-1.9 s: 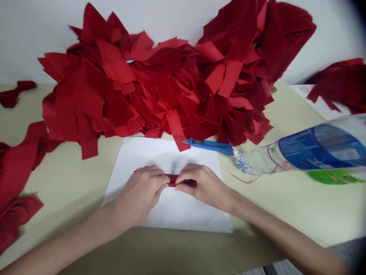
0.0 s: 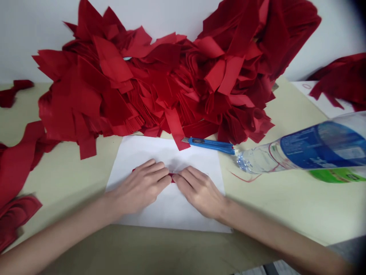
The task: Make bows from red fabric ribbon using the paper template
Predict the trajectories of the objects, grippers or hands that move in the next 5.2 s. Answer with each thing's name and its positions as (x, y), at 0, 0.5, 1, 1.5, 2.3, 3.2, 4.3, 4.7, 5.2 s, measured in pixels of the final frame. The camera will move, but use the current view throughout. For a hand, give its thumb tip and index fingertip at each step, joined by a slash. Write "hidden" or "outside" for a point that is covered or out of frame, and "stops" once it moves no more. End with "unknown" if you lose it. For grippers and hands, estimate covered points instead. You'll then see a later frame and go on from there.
red ribbon bow: (173, 178) (170, 178) (171, 177) (172, 176) (174, 180) (173, 180) (139, 179) (180, 181) (176, 178)
left hand: (160, 176)/(160, 187) (160, 183)/(160, 188) (159, 180)/(159, 187) (163, 179)/(167, 183) (173, 173)/(168, 183) (165, 185)/(166, 188) (168, 179)/(168, 188) (167, 181)/(169, 189) (168, 176)/(166, 190)
right hand: (179, 180)/(175, 181) (180, 187)/(177, 186) (177, 182)/(177, 185) (176, 179)/(178, 183) (179, 176)/(177, 180) (180, 188)/(180, 188) (178, 180)/(179, 184) (178, 183)/(174, 178) (207, 175)/(204, 170)

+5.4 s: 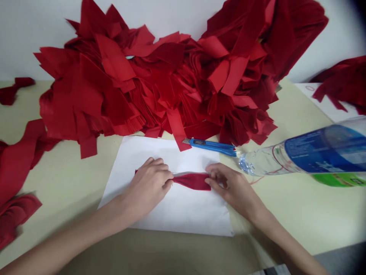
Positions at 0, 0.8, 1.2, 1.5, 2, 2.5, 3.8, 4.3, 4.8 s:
red ribbon bow: (176, 179) (174, 178) (172, 177) (172, 178) (172, 179) (174, 179) (179, 179) (182, 181) (183, 182)
left hand: (170, 175)/(168, 188) (170, 177)/(169, 182) (171, 176)/(170, 180) (170, 177)/(168, 182) (167, 177)/(168, 183) (168, 177)/(169, 185) (177, 180)/(174, 187) (183, 184)/(184, 190) (186, 185)/(186, 189)
right hand: (208, 178)/(206, 173) (176, 179)/(175, 180) (177, 177)/(174, 179) (178, 178)/(176, 181) (177, 178)/(176, 181) (205, 170)/(200, 166) (212, 185)/(210, 191) (189, 186)/(185, 187) (189, 185)/(187, 190)

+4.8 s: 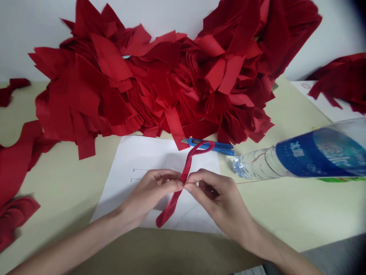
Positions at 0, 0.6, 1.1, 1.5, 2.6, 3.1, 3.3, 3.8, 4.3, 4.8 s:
red ribbon bow: (182, 181) (184, 181) (185, 182) (184, 182) (183, 182) (182, 183) (182, 181) (180, 182) (196, 232) (180, 193)
left hand: (184, 184)/(184, 188) (187, 184)/(185, 188) (187, 186)/(192, 182) (187, 184)/(187, 189) (185, 183)/(184, 186) (190, 190)/(184, 185) (186, 182)/(184, 184) (183, 179)/(187, 184) (191, 243)/(194, 244) (183, 193)/(183, 195)
right hand: (187, 184)/(186, 189) (188, 182)/(190, 188) (189, 182)/(189, 189) (187, 182)/(188, 188) (186, 180)/(187, 187) (186, 182)/(189, 188) (186, 181)/(188, 187) (193, 180)/(193, 188) (193, 214)/(192, 216) (195, 201)/(190, 207)

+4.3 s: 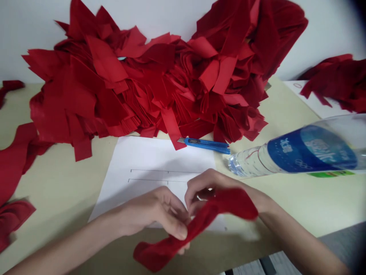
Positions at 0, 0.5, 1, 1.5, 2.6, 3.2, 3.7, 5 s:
red ribbon bow: (192, 228) (177, 191) (170, 211) hidden (180, 174) (167, 172) (175, 180) (178, 176)
plastic bottle with blue label: (299, 151) (298, 153) (298, 156) (296, 159) (286, 171) (286, 176) (288, 165) (298, 165)
left hand: (187, 239)/(190, 240) (179, 191)/(179, 194) (182, 207)/(179, 212) (176, 205)/(175, 214) (182, 179)/(181, 185) (171, 165)/(173, 171) (176, 176)/(180, 177) (180, 178)/(181, 179)
right hand: (189, 211)/(188, 213) (191, 198)/(186, 204) (188, 205)/(187, 213) (185, 204)/(183, 212) (194, 188)/(188, 194) (192, 188)/(195, 201) (194, 171)/(189, 170) (183, 173)/(189, 182)

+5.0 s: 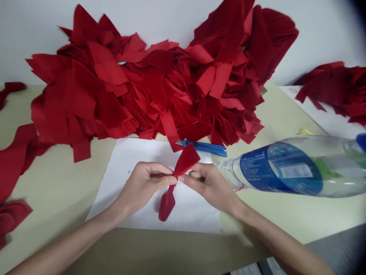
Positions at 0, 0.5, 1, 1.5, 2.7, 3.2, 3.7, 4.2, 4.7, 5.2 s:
red ribbon bow: (175, 177) (164, 169) (160, 164) (156, 160) (158, 164) (150, 159) (164, 166) (168, 170) stops
blue utility knife: (202, 147) (202, 147) (202, 149) (193, 159) (194, 159) (222, 147) (208, 154) stops
plastic bottle with blue label: (284, 167) (297, 158) stops
left hand: (177, 180)/(177, 181) (167, 165)/(171, 171) (163, 159)/(166, 165) (159, 154)/(163, 157) (161, 159)/(164, 168) (159, 155)/(159, 161) (166, 159)/(171, 166) (171, 164)/(178, 169) (169, 163)/(180, 163) (169, 164)/(172, 159)
right hand: (180, 175)/(185, 183) (204, 155)/(202, 156) (190, 150)/(186, 142) (186, 161)/(176, 155) (180, 159)/(180, 163) (207, 146)/(196, 148) (179, 170)/(175, 157) (175, 162)/(176, 173) (173, 159)/(177, 169) (172, 159)/(173, 166)

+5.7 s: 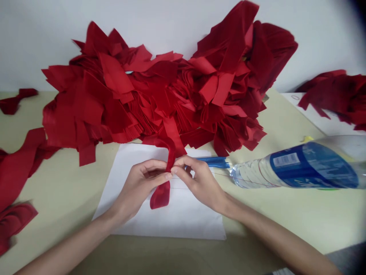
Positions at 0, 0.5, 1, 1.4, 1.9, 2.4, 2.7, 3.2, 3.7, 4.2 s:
red ribbon bow: (168, 172) (169, 172) (167, 172) (169, 169) (168, 170) (170, 171) (171, 172) (172, 175) (171, 182) (168, 186)
left hand: (173, 173)/(172, 169) (169, 169)/(170, 162) (173, 173)/(172, 171) (170, 166)/(170, 163) (173, 171)/(172, 171) (171, 168)/(171, 167) (171, 168)/(171, 166) (173, 178)/(175, 174) (137, 179)/(142, 167) (138, 184)/(136, 177)
right hand: (173, 166)/(174, 173) (174, 166)/(172, 172) (173, 166)/(172, 172) (174, 164)/(174, 174) (173, 168)/(173, 173) (175, 168)/(174, 174) (174, 169)/(175, 171) (187, 153)/(189, 155) (203, 181)/(205, 181) (197, 185)/(199, 180)

